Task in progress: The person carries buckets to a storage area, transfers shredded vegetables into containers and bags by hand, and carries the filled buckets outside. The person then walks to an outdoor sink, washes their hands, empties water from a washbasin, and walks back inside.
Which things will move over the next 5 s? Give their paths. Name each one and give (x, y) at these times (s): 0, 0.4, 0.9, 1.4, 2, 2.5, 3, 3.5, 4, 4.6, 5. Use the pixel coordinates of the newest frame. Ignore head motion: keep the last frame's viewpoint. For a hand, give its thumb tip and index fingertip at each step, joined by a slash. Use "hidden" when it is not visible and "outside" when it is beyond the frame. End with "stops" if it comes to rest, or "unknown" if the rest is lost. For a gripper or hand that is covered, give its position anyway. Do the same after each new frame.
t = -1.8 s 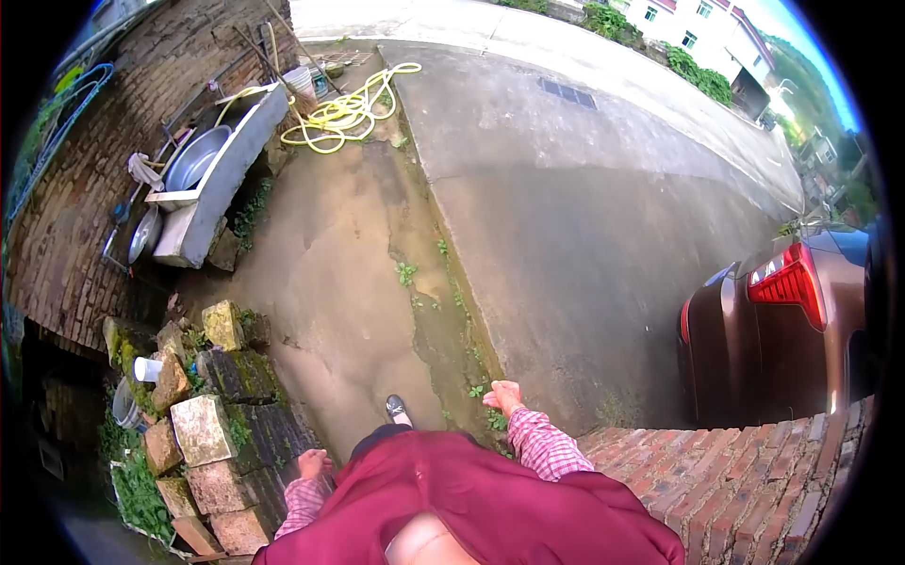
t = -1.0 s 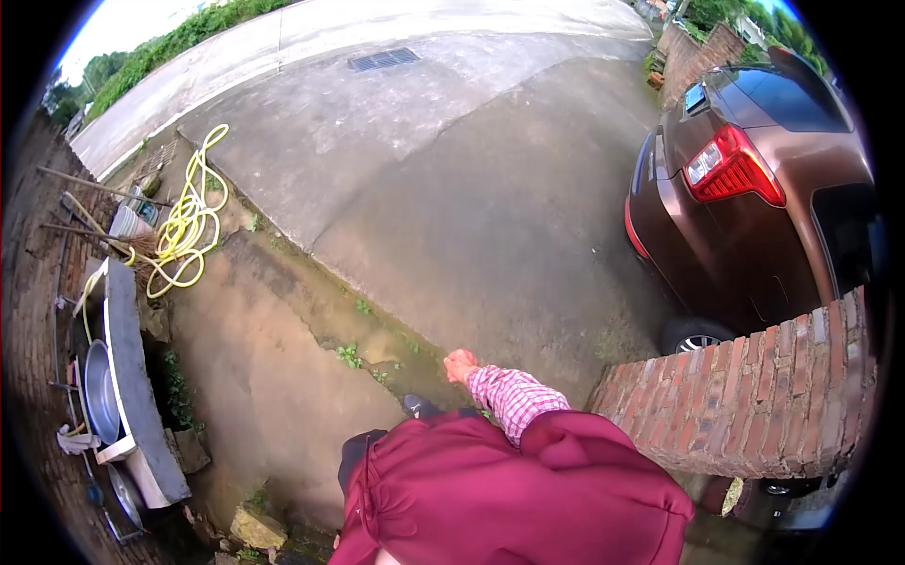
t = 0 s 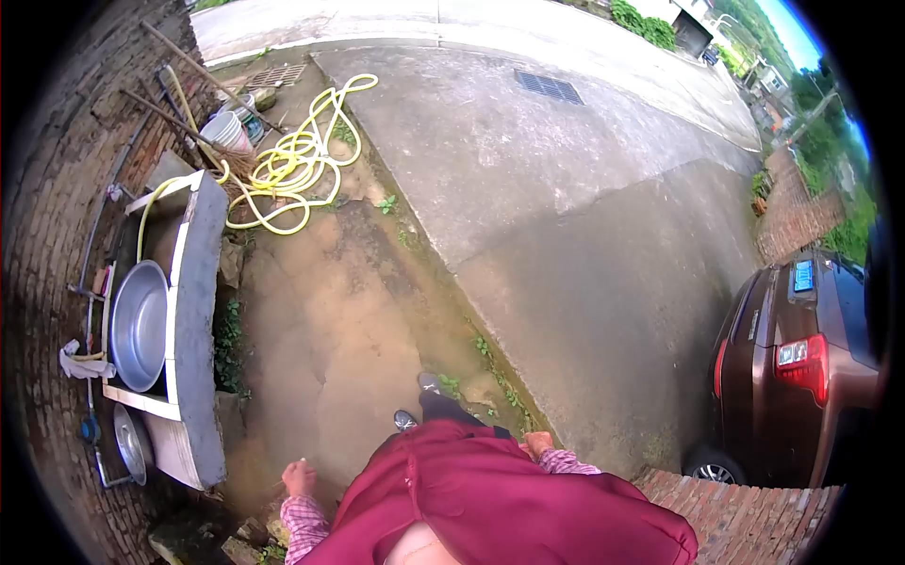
left hand: (303, 460)/(306, 464) (307, 457)/(314, 461) (298, 451)/(307, 454) (152, 401)/(165, 401) (133, 329)/(140, 327) (153, 346)/(160, 343) (159, 365)/(163, 355) (160, 365)/(165, 359) (157, 367)/(157, 358) (133, 349)/(143, 343) (161, 368)/(163, 360)
right hand: (527, 427)/(525, 429) (459, 295)/(463, 296) (263, 302)/(266, 305) (210, 287)/(216, 290) (138, 289)/(143, 292) (156, 304)/(161, 303) (152, 351)/(155, 355) (151, 312)/(155, 313) (150, 311)/(154, 312) (144, 319)/(148, 319) (146, 348)/(151, 352)

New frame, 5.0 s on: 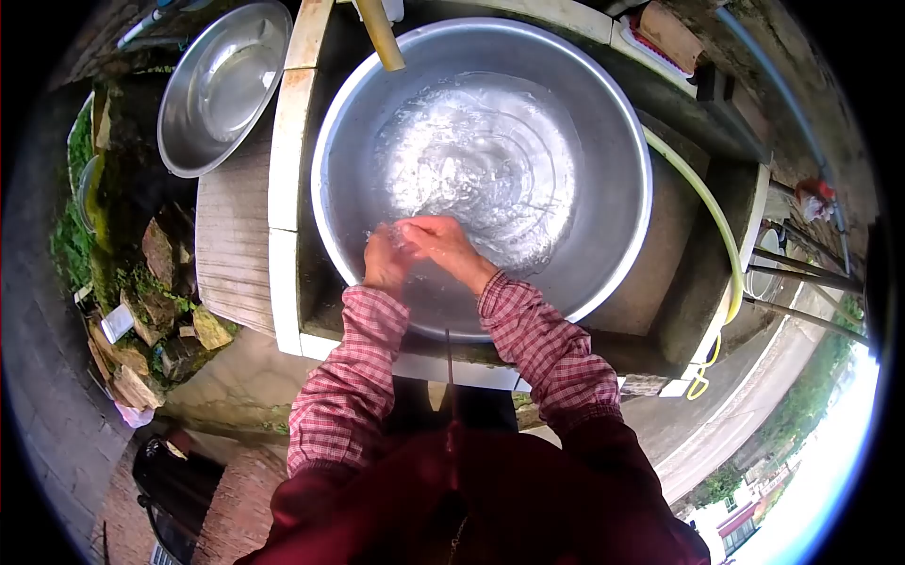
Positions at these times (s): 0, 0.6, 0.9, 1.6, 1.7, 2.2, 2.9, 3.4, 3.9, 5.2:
large metal washbasin: (481, 178) (481, 178) (483, 179) (550, 264) (542, 262) (582, 258) (524, 270) (504, 221) (500, 210) hidden
left hand: (387, 220)/(408, 221) (393, 252)/(384, 239) (347, 281)/(312, 264) (390, 341)/(384, 334) (386, 333)/(380, 334) (428, 340)/(419, 350) (350, 316)/(332, 298) (334, 368)/(313, 351) (400, 455)/(397, 453) (342, 479)/(351, 474)
right hand: (427, 218)/(420, 218) (569, 252)/(574, 236) (613, 280)/(605, 288) (733, 387)/(720, 372) (732, 400)/(720, 378) outside/(693, 563) (639, 473)/(648, 450) (622, 346)/(617, 350) (599, 308)/(597, 310) (276, 408)/(283, 405)

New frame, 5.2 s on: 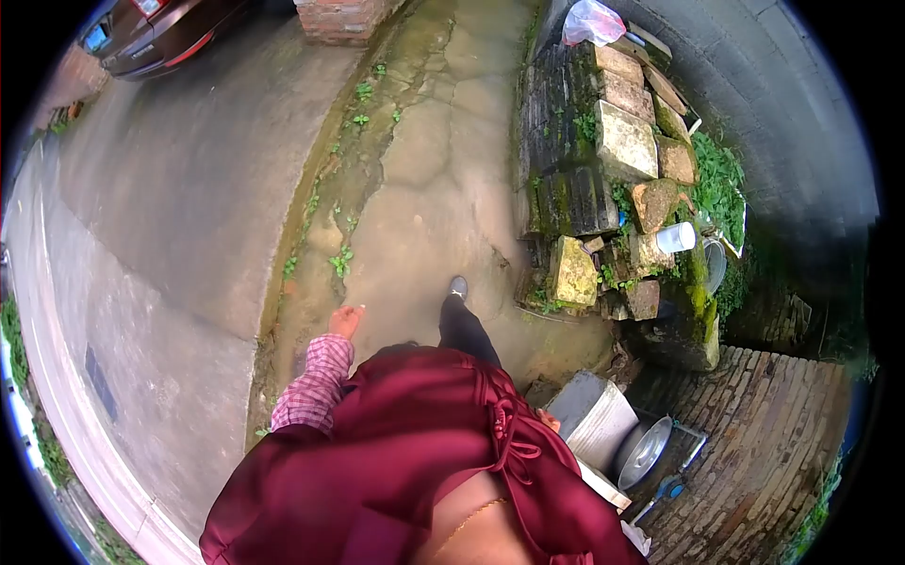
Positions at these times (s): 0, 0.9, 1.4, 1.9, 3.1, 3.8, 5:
left hand: (358, 307)/(352, 313) (314, 222)/(323, 233) (331, 69)/(329, 77) (374, 19)/(375, 24) outside outside outside
right hand: (539, 408)/(534, 413) (514, 144)/(512, 149) (525, 124)/(525, 131) (533, 52)/(530, 57) outside outside outside

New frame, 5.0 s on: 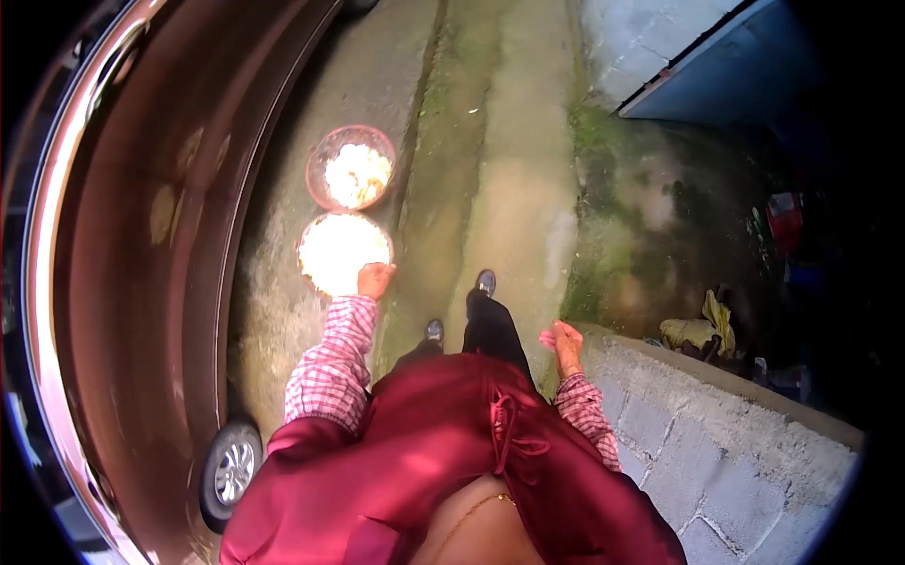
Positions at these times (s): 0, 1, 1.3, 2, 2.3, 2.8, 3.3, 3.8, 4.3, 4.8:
left hand: (392, 269)/(387, 278) (390, 71)/(389, 80) outside outside outside outside outside outside outside outside
right hand: (556, 323)/(552, 322) (554, 43)/(551, 48) (569, 43)/(567, 48) outside outside outside outside outside outside outside

